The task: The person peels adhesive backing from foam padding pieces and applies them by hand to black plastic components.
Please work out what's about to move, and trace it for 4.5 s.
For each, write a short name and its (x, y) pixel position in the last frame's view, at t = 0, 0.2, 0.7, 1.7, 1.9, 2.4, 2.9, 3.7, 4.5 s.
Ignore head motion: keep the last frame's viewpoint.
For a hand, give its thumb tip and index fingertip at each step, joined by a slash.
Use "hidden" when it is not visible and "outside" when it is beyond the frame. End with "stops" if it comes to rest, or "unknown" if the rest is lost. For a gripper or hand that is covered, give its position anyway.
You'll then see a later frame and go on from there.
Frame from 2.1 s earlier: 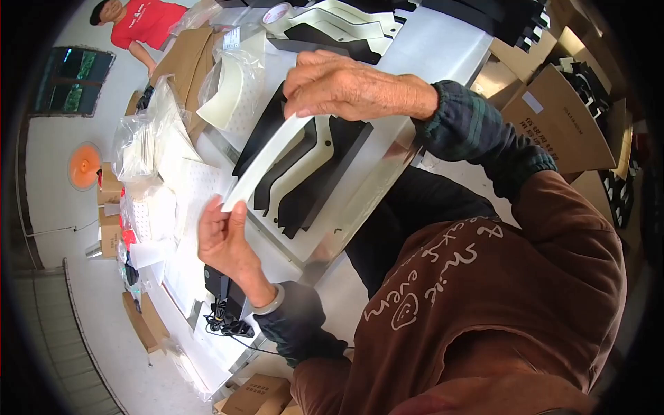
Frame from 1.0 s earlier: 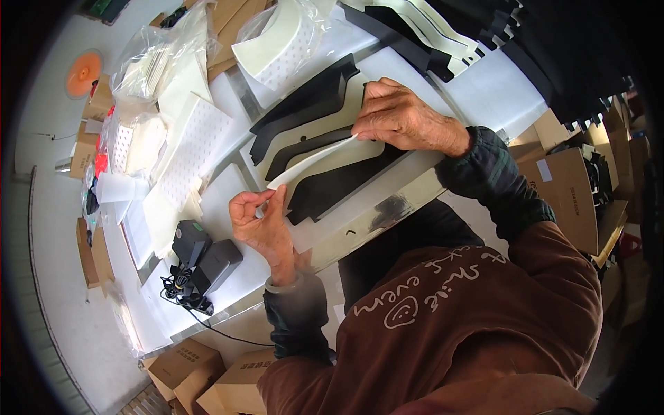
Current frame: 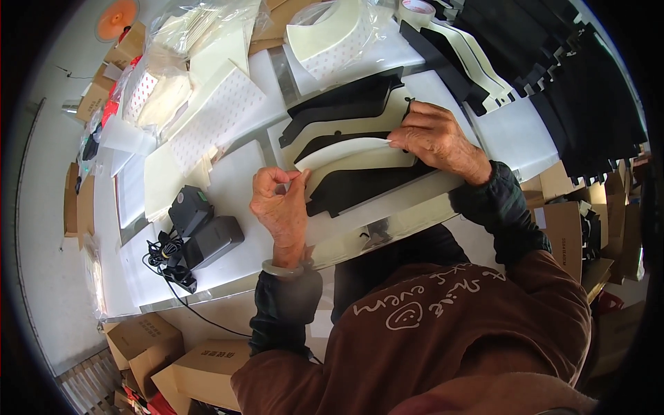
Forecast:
left hand: (300, 172)/(286, 180) (301, 171)/(286, 180) (302, 171)/(286, 178) (304, 168)/(294, 153) (299, 166)/(292, 157) (309, 167)/(300, 154) (306, 162)/(300, 153) (306, 157)/(299, 156) (308, 153)/(302, 154)
right hand: (398, 147)/(399, 138) (399, 147)/(399, 138) (399, 147)/(398, 138) (397, 150)/(396, 141) (394, 149)/(394, 141) (379, 146)/(388, 139) (376, 150)/(389, 143) stops

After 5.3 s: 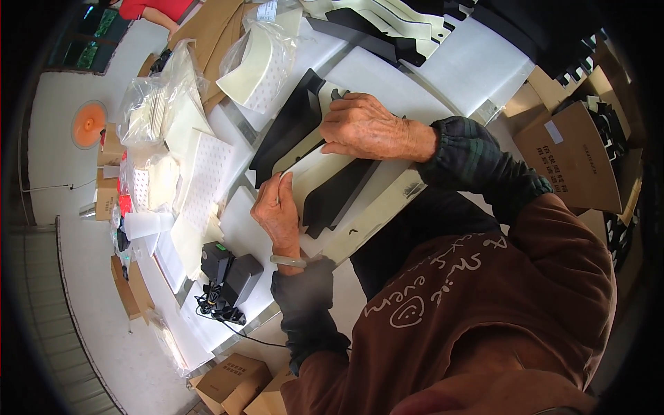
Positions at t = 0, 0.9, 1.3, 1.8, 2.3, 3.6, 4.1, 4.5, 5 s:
cream foam padding strip: (310, 164) (314, 159) (314, 157) (315, 158) (318, 157) (320, 150) (322, 150) (328, 148) (331, 139)
black plastic component with cream pads: (310, 154) (310, 154) (310, 154) (310, 154) (310, 154) (310, 154) (310, 154) (320, 146) (324, 151)
left hand: (286, 175)/(283, 171) (286, 174)/(283, 168) (287, 173)/(282, 167) (292, 166)/(289, 163) (293, 165)/(288, 166) (296, 165)/(289, 167) (296, 166)/(289, 168) (305, 146)/(296, 144) (322, 149)/(315, 143)
right hand: (329, 154)/(338, 136) (334, 148)/(346, 137) (336, 144)/(346, 137) (337, 143)/(349, 136) (334, 142)/(349, 137) (338, 135)/(335, 128) (337, 135)/(341, 133) (336, 136)/(335, 129) (360, 94)/(345, 79)

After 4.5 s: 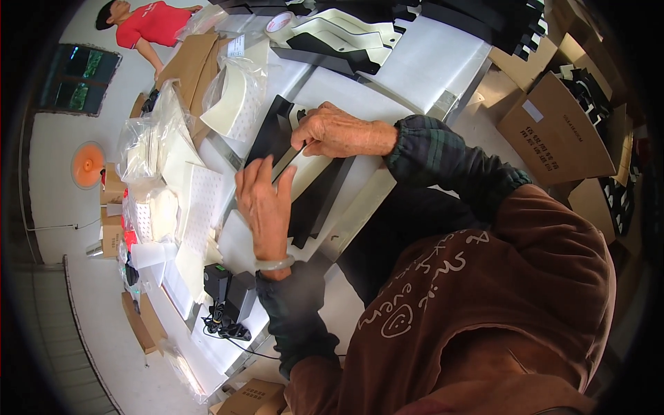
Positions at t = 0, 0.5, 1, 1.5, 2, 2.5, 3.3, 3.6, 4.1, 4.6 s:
cream foam padding strip: (302, 166) (304, 157) (308, 185) (308, 179) (307, 170) stops
black plastic component with cream pads: (293, 165) (297, 170) (303, 189) (307, 184) (305, 175) stops
left hand: (280, 167)/(272, 167) (297, 167)/(290, 163) (301, 197)/(290, 185) (314, 172)/(302, 170) (300, 157)/(294, 163) (299, 157)/(294, 161) (294, 159)/(292, 161) (297, 158)/(295, 159) stops
right hand: (308, 154)/(306, 147) (323, 112)/(308, 100) (320, 156)/(311, 156) (316, 153)/(307, 156) (314, 149)/(307, 146) (312, 154)/(311, 150) (303, 159)/(308, 154) (304, 158)/(311, 150) (304, 160)/(310, 148) (311, 147)/(295, 148)

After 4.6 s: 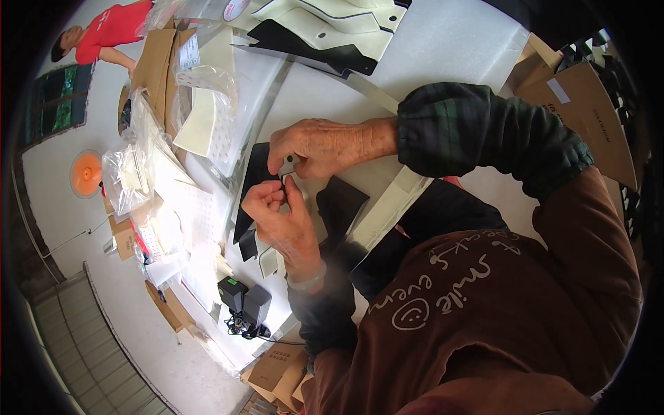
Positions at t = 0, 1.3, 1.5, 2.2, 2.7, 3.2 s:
cream foam padding strip: (302, 194) (293, 225) (293, 226) (289, 224) hidden hidden
black plastic component with cream pads: (300, 202) (298, 213) (294, 213) (295, 207) (284, 234) (307, 187)
white printed adhesive backing sheet: (199, 220) (199, 220) (199, 220) (199, 220) (199, 220) (212, 227)
left hand: (290, 181)/(280, 185) (293, 229)/(282, 226) (290, 236)/(278, 230) (275, 251)/(266, 248) (205, 299)/(204, 289) (199, 251)/(200, 257)
right hand: (300, 169)/(281, 173) (306, 207)/(297, 200) (309, 210)/(298, 204) (284, 211)/(268, 232) (270, 232)/(257, 235) (217, 246)/(216, 235)

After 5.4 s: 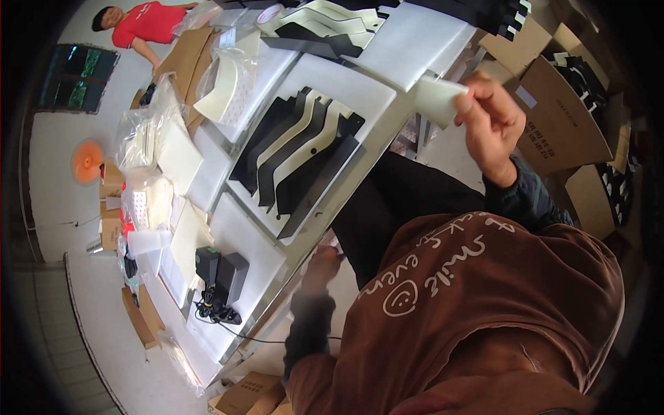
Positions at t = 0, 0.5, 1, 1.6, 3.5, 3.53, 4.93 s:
cream foam padding strip: (439, 101) (388, 151) (247, 163) (271, 175) (278, 182) stops
left hand: (343, 252)/(341, 247) (365, 229)/(357, 209) (235, 210)/(210, 195) (260, 223)/(248, 224) (272, 220)/(262, 221) (272, 220)/(262, 221) (276, 214)/(259, 213)
right hand: (453, 99)/(450, 97) (397, 233)/(390, 213) (285, 127)/(271, 117) (288, 151)/(270, 150) (304, 151)/(295, 150) (304, 151)/(295, 150) (294, 153)/(292, 149)

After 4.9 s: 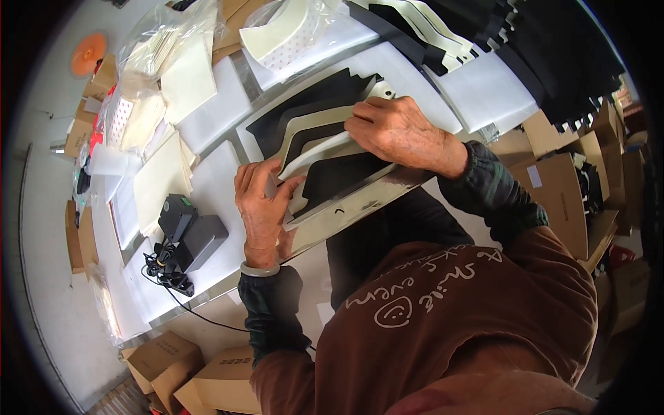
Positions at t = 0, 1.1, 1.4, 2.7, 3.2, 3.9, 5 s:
cream foam padding strip: (322, 148) (299, 154) (300, 153) (294, 146) (295, 141) (296, 140) (304, 141)
left hand: (296, 179)/(280, 169) (280, 170)/(269, 169) (287, 169)/(276, 150) (290, 150)/(275, 132) (290, 149)/(280, 140) (291, 148)/(281, 139) (294, 143)/(290, 136)
right hand: (360, 130)/(363, 125) (332, 148)/(342, 144) (333, 148)/(341, 144) (319, 148)/(325, 145) (321, 143)/(324, 144) stops

